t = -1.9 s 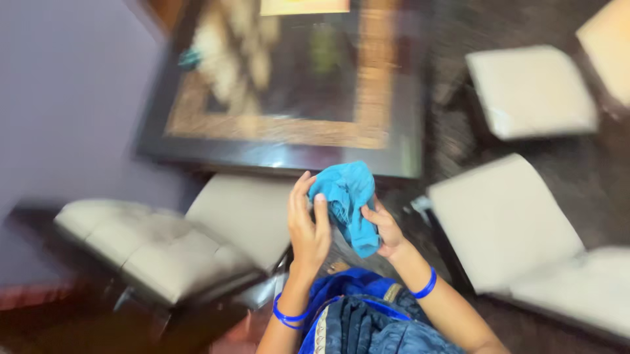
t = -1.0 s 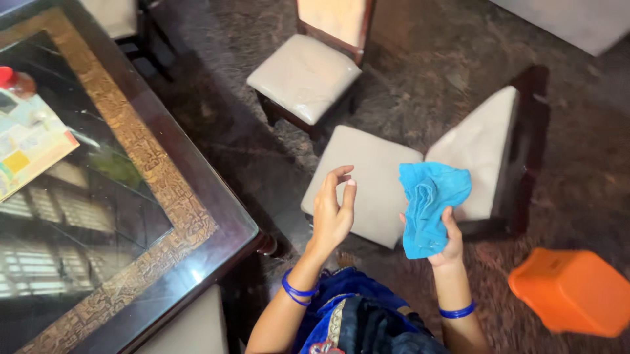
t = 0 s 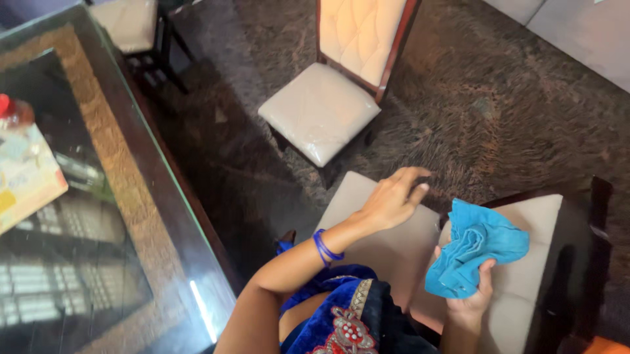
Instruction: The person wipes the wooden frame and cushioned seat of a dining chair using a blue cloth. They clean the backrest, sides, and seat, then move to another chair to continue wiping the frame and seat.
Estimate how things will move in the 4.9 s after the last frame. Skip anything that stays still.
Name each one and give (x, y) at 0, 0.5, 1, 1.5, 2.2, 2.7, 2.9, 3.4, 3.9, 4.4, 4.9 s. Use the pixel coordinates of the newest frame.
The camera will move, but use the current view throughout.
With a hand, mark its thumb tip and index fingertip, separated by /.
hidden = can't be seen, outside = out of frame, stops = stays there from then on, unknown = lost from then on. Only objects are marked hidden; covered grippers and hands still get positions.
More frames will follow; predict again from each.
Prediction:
blue cloth: (474, 246) (364, 156) (346, 119) (321, 80) (360, 43) outside outside outside outside outside outside
left hand: (423, 187)/(425, 172) (279, 89)/(283, 85) (279, 57)/(285, 53) (267, 35)/(273, 32) (332, 14)/(336, 1) outside outside outside outside outside outside
right hand: (495, 263)/(472, 233) (373, 160)/(373, 148) (344, 118)/(359, 113) (314, 83)/(337, 74) (353, 43)/(374, 36) outside outside outside outside outside outside

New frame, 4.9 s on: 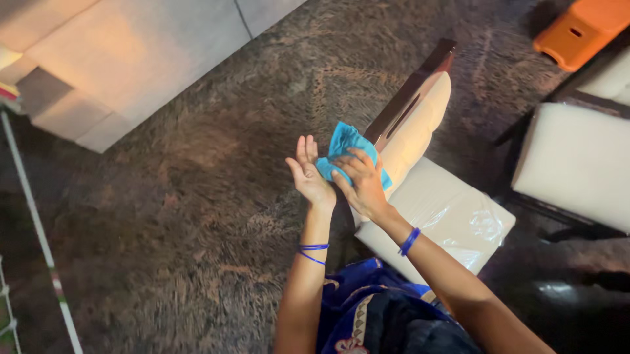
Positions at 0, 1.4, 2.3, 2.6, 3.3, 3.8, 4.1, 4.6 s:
blue cloth: (349, 153) (411, 82) (437, 54) (437, 52) (430, 85) (442, 61) (438, 73) (395, 136)
left hand: (288, 161)/(302, 137) (380, 149)/(360, 121) (378, 143)/(361, 125) (379, 143)/(361, 126) (384, 142)/(362, 126) (384, 142)/(361, 125) (382, 139)/(363, 124) (377, 135)/(365, 124)
right hand: (333, 177)/(333, 165) (391, 95)/(394, 87) (416, 63)/(420, 61) (444, 32)/(450, 31) (416, 100)/(427, 94) (436, 55)/(465, 40) (435, 73)/(455, 52) (390, 146)/(403, 118)

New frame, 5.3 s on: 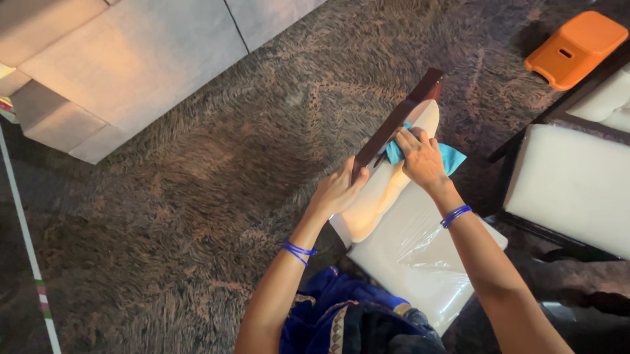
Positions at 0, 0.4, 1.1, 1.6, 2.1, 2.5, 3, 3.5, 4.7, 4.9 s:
blue cloth: (418, 150) (393, 176) (399, 168) (405, 173) (430, 147) (431, 149) (427, 151) (397, 178) (421, 154) (402, 159)
right hand: (409, 157)/(395, 132) (394, 183)/(375, 159) (395, 173)/(374, 154) (407, 186)/(377, 163) (408, 146)/(391, 129) (410, 150)/(393, 130) (407, 150)/(394, 132) (391, 181)/(375, 161) (417, 155)/(425, 139) (410, 172)/(397, 148)

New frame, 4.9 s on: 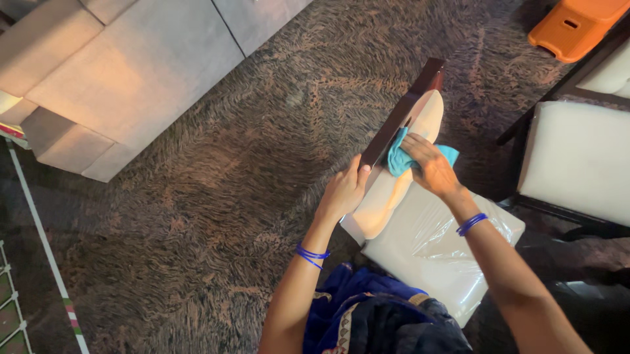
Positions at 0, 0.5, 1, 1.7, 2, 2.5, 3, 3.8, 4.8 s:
blue cloth: (408, 154) (414, 158) (404, 172) (429, 154) (417, 149) (401, 181) (417, 180) (422, 141) (377, 179)
left hand: (366, 167)/(358, 155) (367, 168)/(358, 155) (366, 167)/(357, 155) (365, 168)/(358, 155) (366, 167)/(360, 153) (368, 165)/(362, 152) (367, 165)/(360, 152) (366, 164)/(361, 153) (323, 163)/(318, 149)
right hand: (418, 167)/(403, 144) (404, 167)/(390, 147) (403, 186)/(387, 167) (416, 148)/(406, 123) (406, 156)/(391, 136) (399, 180)/(385, 168) (421, 159)/(400, 162) (435, 122)/(424, 118) (345, 201)/(344, 178)

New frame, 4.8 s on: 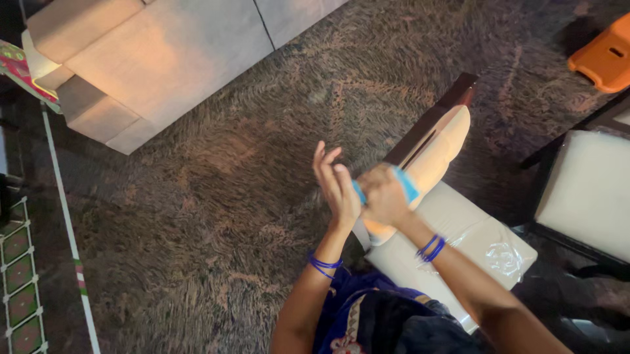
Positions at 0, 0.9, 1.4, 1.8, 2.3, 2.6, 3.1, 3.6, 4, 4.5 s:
blue cloth: (392, 187) (454, 94) (357, 206) (340, 239) (372, 210) (413, 158) (471, 89) (399, 171) (354, 226) (352, 232)
left hand: (340, 164)/(338, 150) (336, 162)/(348, 157) (299, 181)/(320, 170) (318, 173)/(339, 173) (383, 160)/(388, 145) (386, 167)/(385, 147) (385, 162)/(384, 147) (367, 151)/(393, 148) (404, 176)/(395, 138) (402, 199)/(408, 181)
right hand: (357, 205)/(358, 182) (435, 91)/(451, 82) (345, 209)/(354, 196) (358, 228)/(362, 223) (372, 205)/(383, 193) (431, 136)/(434, 130) (484, 71)/(484, 64) (400, 169)/(424, 149) (355, 227)/(375, 215) (337, 234)/(362, 230)

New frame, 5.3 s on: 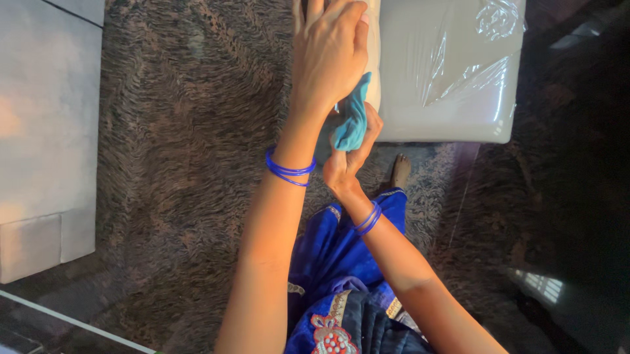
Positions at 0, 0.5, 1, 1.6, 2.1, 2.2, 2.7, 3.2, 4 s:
blue cloth: (351, 120) (365, 130) (361, 151) (368, 124) (334, 107) (343, 111) (373, 118) (368, 121) (359, 116)
left hand: (365, 18)/(362, 9) (368, 41)/(376, 18) (375, 37)/(382, 22) (381, 26)/(388, 19) (377, 35)/(390, 25) (374, 41)/(386, 38) (365, 47)/(384, 47) (365, 49)/(382, 51) (361, 42)/(387, 42)
right hand: (337, 133)/(357, 107) (353, 137)/(372, 123) (370, 134)/(373, 125) (354, 139)/(378, 119) (322, 115)/(310, 103) (328, 115)/(313, 114) (360, 129)/(335, 125) (356, 134)/(332, 126) (347, 131)/(319, 123)

